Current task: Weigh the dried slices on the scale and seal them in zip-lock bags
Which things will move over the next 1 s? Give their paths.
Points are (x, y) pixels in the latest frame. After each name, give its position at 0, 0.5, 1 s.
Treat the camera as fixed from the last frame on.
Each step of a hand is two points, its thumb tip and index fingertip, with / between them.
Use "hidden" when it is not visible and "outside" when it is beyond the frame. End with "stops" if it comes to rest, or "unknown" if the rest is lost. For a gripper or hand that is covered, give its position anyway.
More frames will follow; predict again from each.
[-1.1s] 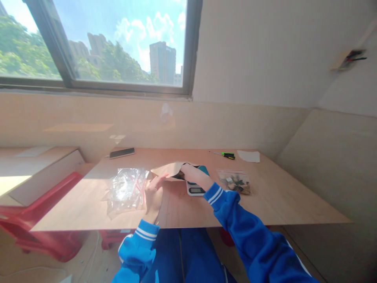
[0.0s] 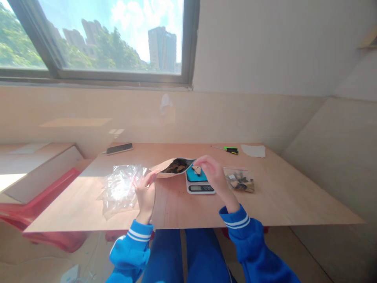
brown kraft paper pouch with red label: (171, 169) (165, 176) (164, 175)
left hand: (156, 181)/(159, 172) (158, 188)/(163, 180) (155, 187)/(159, 177)

